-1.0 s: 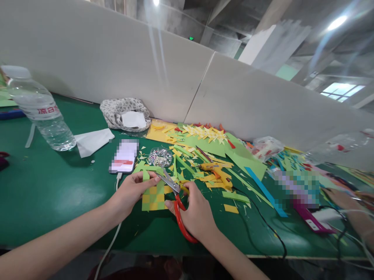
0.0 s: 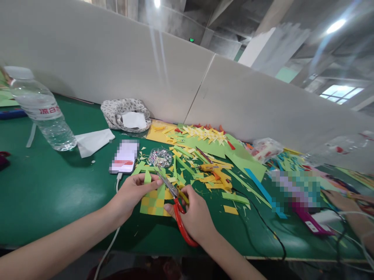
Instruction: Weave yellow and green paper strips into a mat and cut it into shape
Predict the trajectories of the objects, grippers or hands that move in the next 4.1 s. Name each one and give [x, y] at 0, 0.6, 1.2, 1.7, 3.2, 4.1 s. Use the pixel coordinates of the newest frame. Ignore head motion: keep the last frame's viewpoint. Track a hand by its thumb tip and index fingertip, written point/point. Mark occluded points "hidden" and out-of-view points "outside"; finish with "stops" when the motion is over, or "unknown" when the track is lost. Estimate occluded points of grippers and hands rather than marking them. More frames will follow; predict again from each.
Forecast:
red and yellow handled scissors: [177, 198] [176, 197] [185, 191] [194, 186] [200, 186] [207, 191]
yellow and green woven paper mat: [153, 201] [152, 201] [151, 201] [149, 189] [168, 194] [168, 196]
left hand: [163, 180]/[161, 181] [162, 176]/[160, 179] [163, 179]/[160, 182] [155, 169]/[152, 172] [164, 185]/[162, 188] [164, 188]/[164, 180]
right hand: [170, 206]/[181, 199] [168, 205]/[183, 203] [174, 195]/[187, 198] [185, 183]/[187, 191] [180, 191]/[192, 184] [214, 191]/[215, 186]

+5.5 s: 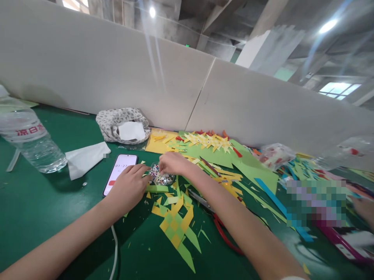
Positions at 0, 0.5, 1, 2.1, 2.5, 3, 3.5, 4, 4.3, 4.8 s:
right hand: [162, 173]/[161, 172] [162, 170]/[161, 171] [157, 161]/[156, 164] [168, 171]/[168, 172] [168, 166]/[168, 169] [168, 167]/[168, 170] [167, 166]/[169, 167] [165, 165]/[169, 165] [160, 166]/[162, 167] [161, 163]/[164, 163]

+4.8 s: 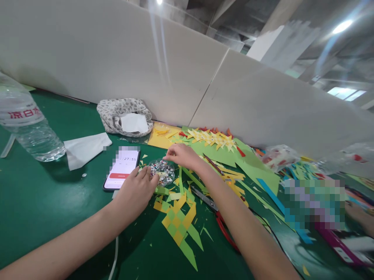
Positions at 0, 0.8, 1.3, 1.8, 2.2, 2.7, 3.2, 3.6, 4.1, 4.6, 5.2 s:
right hand: [165, 158]/[168, 158] [171, 162]/[169, 166] [173, 165]/[173, 165] [171, 169]/[172, 170] [170, 170]/[172, 174] [170, 170]/[173, 172] [173, 168]/[174, 169] [170, 175]/[170, 177] [171, 171]/[170, 175] [172, 170]/[171, 173] [171, 166]/[171, 168]

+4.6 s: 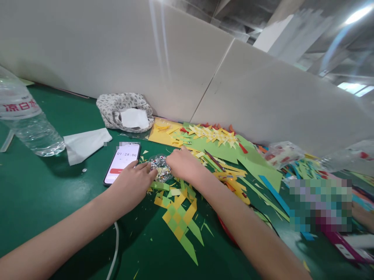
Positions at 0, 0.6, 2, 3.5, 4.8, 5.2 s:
small googly eye: hidden hidden [170, 175] [179, 190] [179, 190] [173, 185]
left hand: [143, 178]/[153, 177] [141, 178]/[152, 178] [164, 169]/[165, 173] [179, 191]/[181, 194] [179, 193]/[181, 194] [175, 186]/[178, 187]
right hand: [173, 166]/[172, 169] [172, 162]/[172, 164] [173, 176]/[171, 173] [177, 193]/[183, 190] [178, 194]/[182, 191] [175, 189]/[174, 186]

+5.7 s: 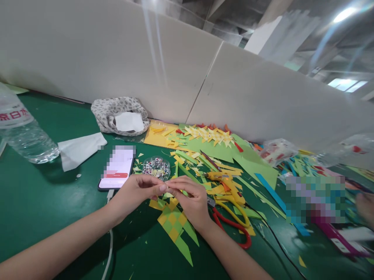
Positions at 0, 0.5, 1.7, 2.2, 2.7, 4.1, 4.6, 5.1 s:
small googly eye: [166, 186] [166, 189] [167, 188] [167, 188] [168, 189] [165, 187] [178, 209] [177, 222]
left hand: [168, 188]/[168, 189] [167, 189]/[168, 191] [168, 188]/[168, 192] [167, 189]/[168, 193] [167, 187]/[168, 194] [157, 187]/[161, 191] [153, 195]/[161, 195] [164, 215]/[164, 213]
right hand: [168, 188]/[164, 186] [167, 190]/[166, 189] [168, 190]/[167, 188] [168, 191]/[167, 189] [168, 190]/[167, 188] [169, 189]/[164, 187] [181, 212]/[176, 209] [177, 224]/[173, 221]

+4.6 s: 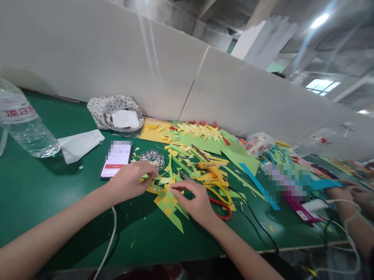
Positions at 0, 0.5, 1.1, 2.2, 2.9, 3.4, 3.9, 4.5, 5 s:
yellow and green woven paper mat: [167, 201] [167, 202] [169, 186] [170, 192] [169, 192] [167, 192] [168, 191] [167, 201] [166, 182]
small googly eye: [171, 188] [171, 198] [171, 178] [167, 185] [166, 186] [165, 184] hidden hidden hidden
left hand: [151, 179]/[157, 179] [160, 195]/[160, 194] [164, 181]/[166, 174] [166, 187]/[166, 175] [167, 184]/[166, 174] [165, 185]/[160, 176] [166, 186]/[157, 176] [168, 188]/[153, 180] [162, 171]/[153, 168]
right hand: [174, 190]/[170, 188] [171, 200]/[168, 198] [174, 178]/[169, 177] [167, 185]/[164, 184] [166, 185]/[163, 184] [166, 186]/[163, 178] [169, 185]/[168, 171] [175, 129]/[180, 132] [189, 123]/[192, 121]

